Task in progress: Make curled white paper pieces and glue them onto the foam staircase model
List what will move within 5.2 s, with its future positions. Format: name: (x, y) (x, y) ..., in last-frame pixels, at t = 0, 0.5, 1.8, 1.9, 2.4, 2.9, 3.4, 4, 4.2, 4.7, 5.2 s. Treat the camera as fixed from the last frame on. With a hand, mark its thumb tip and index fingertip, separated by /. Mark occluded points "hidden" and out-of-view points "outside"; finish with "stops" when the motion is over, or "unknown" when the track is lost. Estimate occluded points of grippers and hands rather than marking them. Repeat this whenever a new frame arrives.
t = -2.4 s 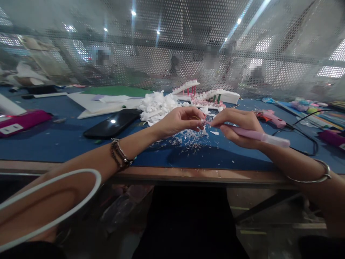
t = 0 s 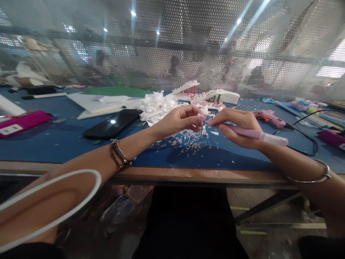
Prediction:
pink pen-shaped curling tool: (249, 132) (249, 133) (205, 146) stops
small curled paper piece: (203, 119) (203, 120) (205, 130) (204, 131) (205, 133) hidden hidden hidden hidden (201, 127) (201, 136)
foam staircase model with green pillars and paper roses: (210, 101) (210, 101) (210, 101) (210, 101) (210, 101) (206, 98) (204, 94) (217, 105) (214, 121) (214, 125) (214, 125)
left hand: (203, 120)/(203, 119) (202, 120)/(201, 118) (203, 134)/(203, 131) (203, 134)/(203, 132) (203, 138)/(204, 136) (205, 142)/(206, 141) (210, 154)/(212, 155) (200, 147)/(199, 144) (197, 149)/(196, 149) (199, 129)/(200, 125) (198, 139)/(201, 137)
right hand: (220, 126)/(212, 127) (220, 126)/(211, 126) (221, 124)/(214, 124) (222, 121)/(216, 121) (220, 90)/(218, 83) (211, 99)/(213, 94) (219, 86)/(218, 84) (233, 96)/(232, 89) (227, 110)/(225, 103) (248, 105)/(247, 99) (263, 119)/(268, 121)

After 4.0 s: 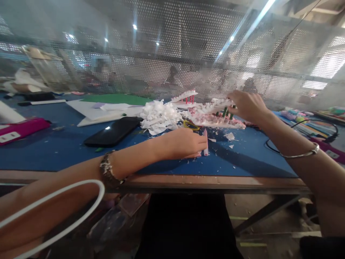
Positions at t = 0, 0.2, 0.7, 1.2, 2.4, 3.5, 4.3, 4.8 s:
small curled paper piece: hidden hidden (201, 135) (201, 144) (203, 136) hidden hidden (203, 130)
foam staircase model with green pillars and paper roses: (216, 115) (213, 129) (213, 133) stops
pink hot glue gun: (261, 126) (261, 126) (261, 126) (259, 124) (267, 115) (241, 124) (240, 124) (263, 121)
left hand: (199, 153)/(199, 151) (197, 156)/(196, 156) (199, 137)/(200, 133) (198, 146)/(200, 144) (203, 138)/(201, 136) (202, 137)/(201, 136) (202, 137)/(201, 135) (203, 131)/(203, 130)
right hand: (229, 106)/(228, 100) (224, 119)/(222, 112) (242, 115)/(242, 109) (256, 127)/(261, 128) (265, 131)/(282, 117) (247, 135)/(254, 124) (248, 135)/(253, 125) (266, 135)/(275, 124)

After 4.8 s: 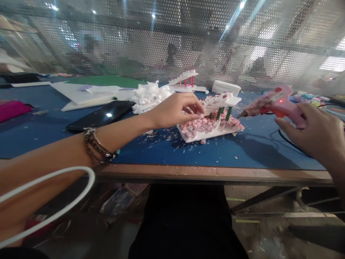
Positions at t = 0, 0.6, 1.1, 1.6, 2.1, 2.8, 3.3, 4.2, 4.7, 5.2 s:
small curled paper piece: (202, 115) (208, 116) (212, 116) (217, 119) (218, 127) (215, 127) (216, 128) hidden hidden hidden
pink hot glue gun: (275, 105) (271, 116) (276, 120) stops
left hand: (201, 116)/(202, 115) (208, 121)/(216, 89) (222, 124)/(229, 88) (215, 123)/(222, 97) (199, 107)/(201, 96) (197, 113)/(196, 101) stops
right hand: (276, 122)/(289, 109) (271, 111)/(276, 108) (221, 124)/(213, 119) (221, 121)/(216, 123) (221, 130)/(218, 131) (218, 129)/(218, 131) (219, 130)/(218, 129) (217, 131)/(219, 132) (216, 132)/(223, 134) (218, 132)/(219, 133)

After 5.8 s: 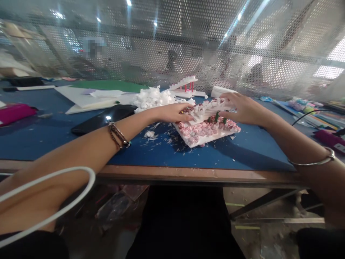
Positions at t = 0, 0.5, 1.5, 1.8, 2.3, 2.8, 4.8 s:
left hand: (194, 120)/(194, 106) (190, 109)/(191, 98) (195, 103)/(193, 92) (195, 101)/(191, 95) (195, 103)/(190, 94) (192, 99)/(185, 90) (183, 92)/(187, 98)
right hand: (219, 114)/(219, 98) (222, 107)/(224, 84) (233, 85)/(245, 65) (230, 88)/(244, 66) (225, 91)/(243, 60) (226, 92)/(240, 59) (244, 86)/(245, 82)

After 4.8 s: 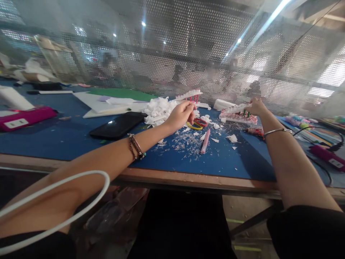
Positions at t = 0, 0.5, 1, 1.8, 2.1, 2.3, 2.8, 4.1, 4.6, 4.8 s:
foam staircase model with green pillars and paper roses: (239, 114) (247, 117) stops
white paper strip: (205, 119) (205, 119) (205, 119) (212, 118) (211, 122) (211, 119) (212, 110) (205, 112) (206, 111) (212, 109)
left hand: (192, 105)/(195, 111) (193, 107)/(195, 111) (200, 110)/(199, 118) (208, 118)/(207, 120) (209, 119)/(205, 122) (208, 118)/(205, 121) (197, 107)/(195, 111) (196, 106)/(194, 109) (205, 111)/(201, 109) (208, 115)/(206, 108)
right hand: (244, 102)/(245, 98) (219, 120)/(218, 117) (226, 109)/(224, 108) (216, 121)/(218, 115) (217, 116)/(217, 111) (209, 125)/(210, 120) (230, 114)/(231, 122) unknown

